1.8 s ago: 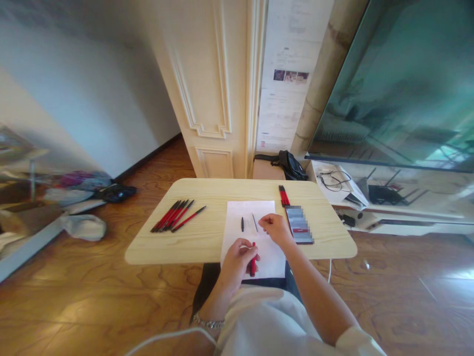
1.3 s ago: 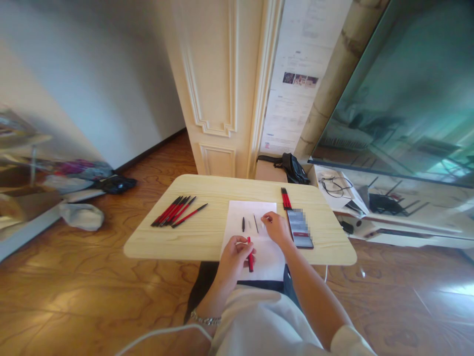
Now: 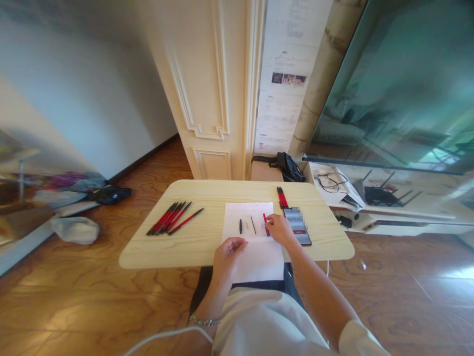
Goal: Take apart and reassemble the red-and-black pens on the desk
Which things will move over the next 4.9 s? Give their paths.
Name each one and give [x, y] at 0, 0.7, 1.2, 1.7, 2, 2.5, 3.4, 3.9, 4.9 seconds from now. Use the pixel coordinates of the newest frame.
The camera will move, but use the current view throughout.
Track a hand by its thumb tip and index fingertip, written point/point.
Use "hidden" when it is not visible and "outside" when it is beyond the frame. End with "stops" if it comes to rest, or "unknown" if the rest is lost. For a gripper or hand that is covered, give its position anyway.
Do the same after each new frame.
red pen barrel: [267, 225] [266, 226] [266, 226] [266, 226] [266, 227] [270, 227] [242, 245] stops
left hand: [248, 243]/[246, 242] [241, 242]/[238, 241] [226, 241]/[224, 241] [227, 244]/[226, 243] [226, 244]/[226, 243] [226, 244]/[226, 243] [248, 245]/[251, 241] stops
right hand: [267, 224]/[266, 220] [269, 222]/[267, 220] [276, 227]/[273, 229] [274, 221]/[271, 224] [265, 216]/[267, 219] [265, 214]/[268, 219] [262, 220]/[260, 221] [260, 223]/[260, 224] [256, 224]/[252, 223]

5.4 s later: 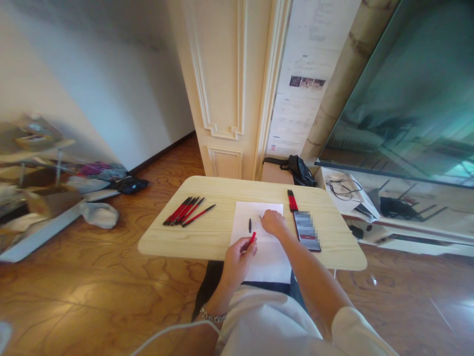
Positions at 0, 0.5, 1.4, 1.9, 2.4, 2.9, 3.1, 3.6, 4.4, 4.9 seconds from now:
black pen grip tip: [250, 225] [250, 225] [250, 225] [250, 225] [250, 225] [250, 225] [250, 225] [250, 225] [252, 226] [262, 212]
thin ink refill: [261, 222] [267, 218] [260, 229] [258, 232] [253, 229] [253, 228] [258, 228] [259, 228] [248, 228] [256, 227]
right hand: [263, 220]/[265, 220] [270, 210]/[268, 208] [260, 228]/[260, 230] [260, 229]/[259, 230] [258, 225]/[258, 226] [261, 216]/[257, 215] [265, 210]/[262, 210] [264, 213]/[262, 214] [249, 219]/[252, 222] [266, 202]/[266, 202]

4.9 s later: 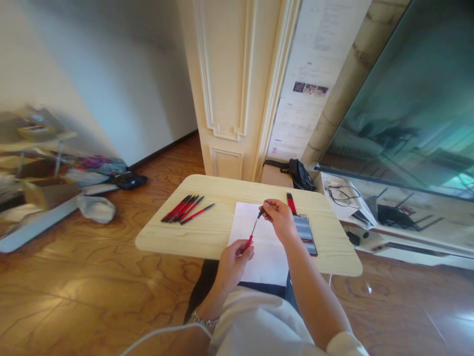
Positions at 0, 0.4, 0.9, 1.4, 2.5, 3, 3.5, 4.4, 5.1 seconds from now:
red pen barrel: [247, 246] [247, 246] [250, 250] [250, 250] [253, 261] [251, 259] [253, 260] [255, 254] [273, 230]
black pen grip tip: [261, 213] [259, 217] [255, 231] [257, 230] [255, 239] [257, 239] [256, 238] [255, 230] [255, 241]
left hand: [253, 248]/[254, 245] [253, 248]/[254, 245] [254, 248]/[257, 246] [258, 250]/[256, 250] [259, 250]/[260, 253] [258, 249]/[259, 253] [258, 248]/[260, 251] [257, 245]/[258, 244] [258, 247]/[255, 234]
right hand: [265, 203]/[265, 203] [261, 208]/[261, 207] [257, 224]/[257, 222] [253, 228]/[258, 235] [256, 227]/[255, 231] [258, 227]/[258, 231] [258, 227]/[255, 228] [263, 224]/[256, 222] [288, 218]/[283, 220]

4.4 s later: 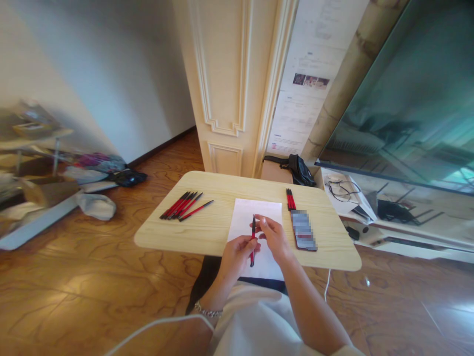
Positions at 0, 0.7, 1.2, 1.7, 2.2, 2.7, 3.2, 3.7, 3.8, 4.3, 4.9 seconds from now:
red pen barrel: [253, 250] [271, 227] [285, 222] [291, 220] [278, 213] [272, 218] [269, 219] [280, 212] [282, 212] [285, 218] [273, 220]
black pen grip tip: [254, 226] [254, 238] [273, 238] [280, 232] [263, 210] [257, 218] [257, 220] [268, 223] [271, 225] [273, 230] [250, 225]
left hand: [255, 241]/[257, 241] [257, 243]/[254, 231] [247, 240]/[244, 231] [250, 229]/[254, 225] [251, 232]/[256, 228] [252, 233]/[256, 227] [253, 233]/[255, 227] [252, 233]/[254, 227] [252, 232]/[254, 227] [254, 231]/[256, 226] [261, 227]/[263, 221]
right hand: [262, 220]/[255, 218] [287, 214]/[282, 216] [296, 207]/[288, 214] [300, 202]/[291, 207] [285, 206]/[275, 210] [259, 215]/[258, 218] [258, 219]/[257, 220] [270, 207]/[268, 215] [273, 207]/[271, 210] [296, 203]/[285, 213] [284, 219]/[281, 218]

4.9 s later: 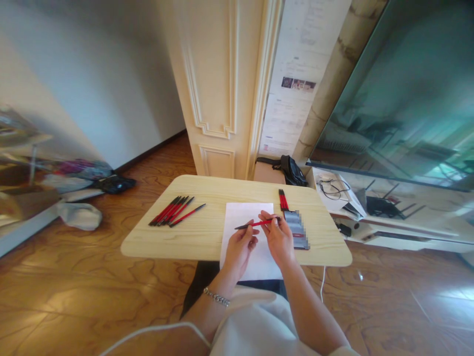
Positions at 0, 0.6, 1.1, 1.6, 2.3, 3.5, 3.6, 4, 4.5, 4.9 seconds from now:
red pen barrel: [264, 222] [278, 219] [292, 201] [290, 202] [296, 201] [290, 203] [289, 203] stops
black pen grip tip: [242, 227] [271, 201] [288, 192] [287, 193] [292, 193] [290, 194] [287, 193] [285, 193] stops
left hand: [253, 229]/[255, 223] [259, 228]/[259, 220] [244, 238]/[246, 231] stops
right hand: [275, 220]/[272, 218] [279, 220]/[277, 217] [291, 201]/[292, 202] [288, 202]/[291, 203] [298, 201]/[295, 199] [288, 200]/[293, 201] [287, 201]/[291, 203] [282, 197]/[287, 200] stops

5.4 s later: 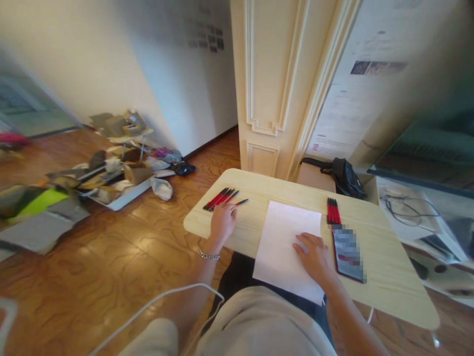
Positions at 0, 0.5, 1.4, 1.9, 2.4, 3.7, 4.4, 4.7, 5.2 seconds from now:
red-and-black pen: [234, 207] [233, 207] [283, 237] [284, 240] [282, 240] [289, 259] stops
left hand: [237, 210]/[239, 207] [232, 210]/[233, 212] [286, 241]/[282, 242] [272, 241]/[269, 244] [273, 247]/[271, 251] [292, 249]/[294, 259] [295, 253]/[298, 254] stops
right hand: [298, 245]/[296, 237] [297, 243]/[296, 235] [297, 241]/[297, 234] [301, 238]/[299, 236] [282, 224]/[291, 226] [301, 228]/[289, 230] [296, 230]/[292, 233] stops

